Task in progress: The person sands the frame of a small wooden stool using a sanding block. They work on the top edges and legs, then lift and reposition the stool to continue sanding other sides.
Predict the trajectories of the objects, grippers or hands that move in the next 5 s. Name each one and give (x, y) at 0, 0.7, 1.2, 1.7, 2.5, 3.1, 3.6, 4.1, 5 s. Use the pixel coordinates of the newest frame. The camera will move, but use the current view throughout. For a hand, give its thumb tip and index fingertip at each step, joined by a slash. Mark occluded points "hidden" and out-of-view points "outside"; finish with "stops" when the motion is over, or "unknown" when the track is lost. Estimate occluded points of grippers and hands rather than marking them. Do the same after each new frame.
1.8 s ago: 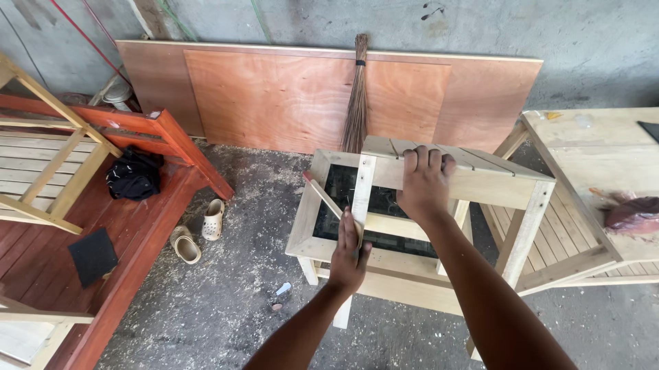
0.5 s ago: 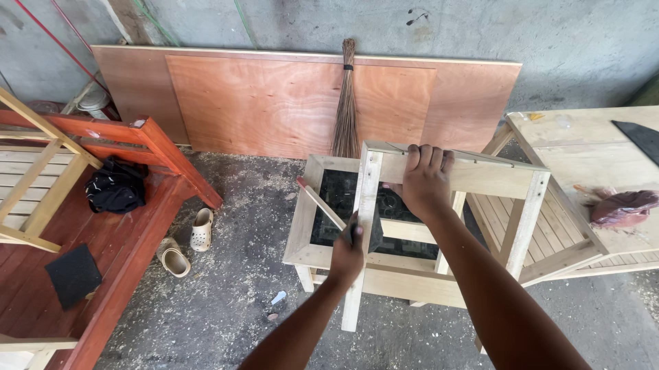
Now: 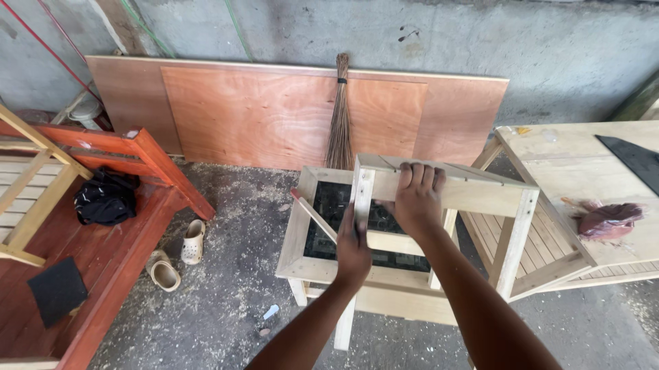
small pale wooden stool: (430, 244) (435, 235) (439, 231) (440, 228) (437, 238) (433, 245) (429, 246) (431, 245) (435, 244)
yellow sandpaper block: (358, 224) (362, 203) (360, 185) (357, 177) (353, 156) (370, 156) (364, 153) (363, 150) (349, 227)
left hand: (361, 219)/(352, 199) (365, 205)/(357, 182) (382, 210)/(377, 180) (390, 196)/(390, 169) (389, 179)/(388, 155) (397, 185)/(401, 162) (381, 186)/(388, 166) (384, 183)/(395, 169) (371, 245)/(371, 230)
right hand: (377, 203)/(408, 164) (392, 193)/(409, 158) (404, 188)/(410, 155) (405, 189)/(411, 154) (399, 195)/(406, 159) (401, 198)/(410, 165) (396, 199)/(404, 163) (398, 199)/(408, 163) (402, 192)/(409, 155)

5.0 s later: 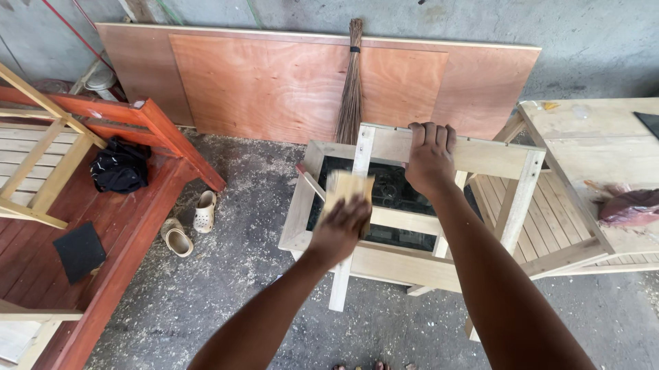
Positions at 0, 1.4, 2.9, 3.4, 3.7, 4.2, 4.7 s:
yellow sandpaper block: (348, 195) (351, 162) (348, 198) (347, 206) (348, 189) (350, 185) (356, 186)
left hand: (368, 214)/(370, 200) (359, 200)/(365, 184) (350, 221)/(369, 206) (345, 234)/(368, 222) (354, 221)/(368, 202) (351, 215)/(366, 192) (356, 222)/(362, 187)
right hand: (403, 162)/(412, 124) (402, 159)/(408, 120) (403, 155)/(408, 116) (405, 156)/(409, 115) (406, 155)/(407, 114) (407, 156)/(405, 112) (369, 241)/(378, 190)

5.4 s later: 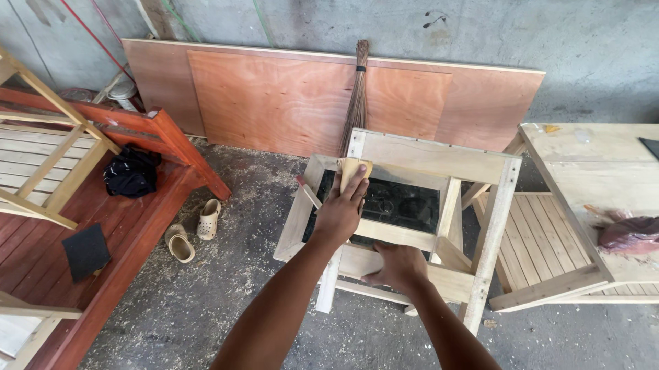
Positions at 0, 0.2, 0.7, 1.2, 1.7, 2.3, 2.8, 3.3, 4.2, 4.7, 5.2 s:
small pale wooden stool: (417, 231) (416, 232) (412, 230) (412, 227) (413, 226) (412, 229) (412, 226) (413, 226) (416, 225) (426, 226) (430, 228)
yellow sandpaper block: (354, 173) (341, 206) (342, 191) (343, 184) (346, 175) (338, 216) (336, 217) (345, 188) (346, 187) (349, 216) (341, 261)
left hand: (361, 207)/(364, 187) (355, 224)/(354, 203) (365, 222)/(359, 215) (365, 215)/(357, 214) (370, 209)/(361, 209) (365, 221)/(358, 219) (360, 238)/(357, 226) (368, 209)/(362, 205) (368, 213)/(353, 203) (352, 243)/(356, 222) (342, 283)/(354, 265)
right hand: (363, 285)/(377, 248) (359, 287)/(374, 243) (359, 287)/(378, 258) (359, 286)/(378, 259) (361, 285)/(383, 259) (358, 288)/(379, 262) (357, 285)/(374, 259) (359, 286)/(379, 262) (363, 282)/(387, 257) (372, 284)/(387, 250) (366, 240)/(375, 248)

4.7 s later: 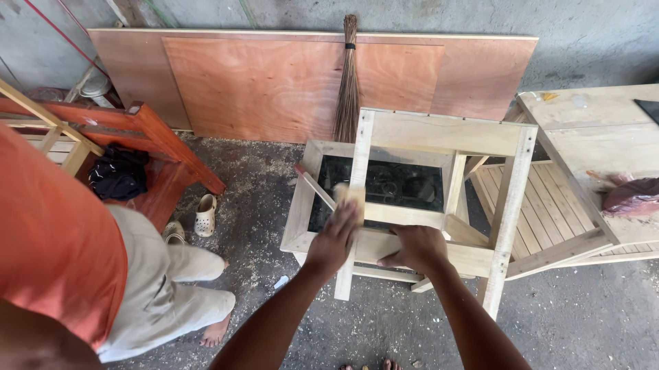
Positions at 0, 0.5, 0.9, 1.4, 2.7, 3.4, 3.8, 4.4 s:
small pale wooden stool: (430, 209) (435, 209) (441, 205) (446, 218) (446, 217) (446, 213) (441, 204) (438, 200)
yellow sandpaper block: (351, 203) (345, 250) (371, 139) (375, 154) (367, 143) (366, 153) (365, 167) (352, 232)
left hand: (356, 231)/(359, 209) (348, 273)/(359, 253) (378, 163)/(379, 137) (381, 176)/(387, 153) (380, 167)/(382, 145) (378, 182)/(386, 159) (371, 199)/(379, 175) (357, 260)/(365, 237)
right hand: (379, 271)/(392, 235) (369, 226)/(379, 234) (374, 225)/(381, 231) (386, 233)/(391, 247) (386, 229)/(390, 243) (385, 225)/(390, 242) (383, 219)/(390, 234) (380, 213)/(386, 232)

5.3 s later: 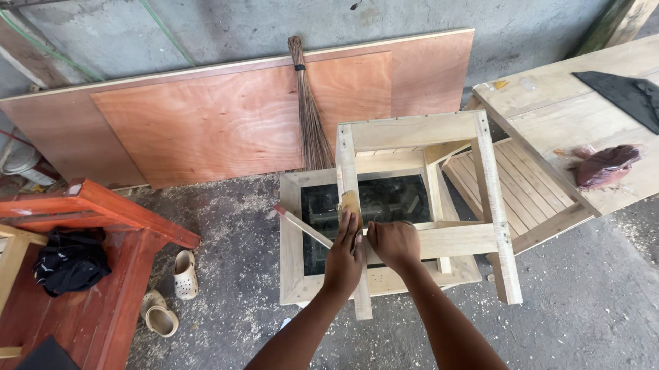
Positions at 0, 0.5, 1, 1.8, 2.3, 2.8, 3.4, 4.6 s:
small pale wooden stool: (422, 200) (414, 194) (406, 193) (401, 198) (404, 199) (415, 209) stops
yellow sandpaper block: (350, 209) (342, 198) (328, 184) (332, 243) (336, 274) (341, 236) (331, 208) (346, 255)
left hand: (360, 241)/(356, 219) (350, 228)/(346, 208) (336, 205)/(331, 186) (345, 276)/(340, 252) (353, 295)/(347, 272) (359, 261)/(359, 238) (345, 249)/(350, 229) (362, 278)/(362, 255)
right hand: (370, 222)/(379, 242) (365, 220)/(375, 237) (353, 217)/(366, 234) (351, 229)/(362, 245) (353, 227)/(367, 247) (368, 240)/(375, 255) (368, 241)/(374, 255) (368, 232)/(376, 250)

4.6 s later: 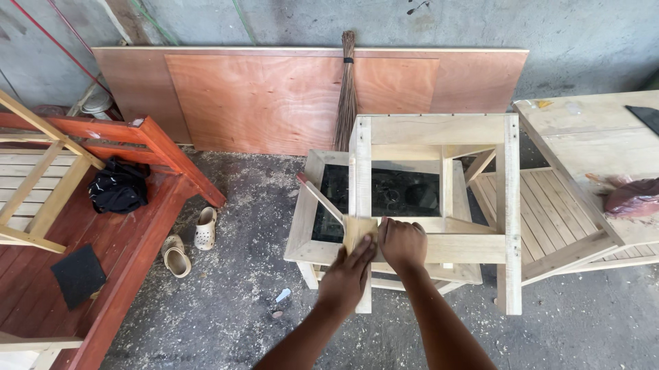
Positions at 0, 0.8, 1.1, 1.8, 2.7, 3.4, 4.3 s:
yellow sandpaper block: (359, 234) (357, 248) (354, 150) (357, 217) (357, 165) (358, 220) (356, 264)
left hand: (370, 258)/(374, 237) (368, 271)/(371, 247) (363, 186)/(367, 164) (369, 245)/(372, 224) (365, 196)/(362, 172) (368, 244)/(370, 223) (368, 282)/(372, 264)

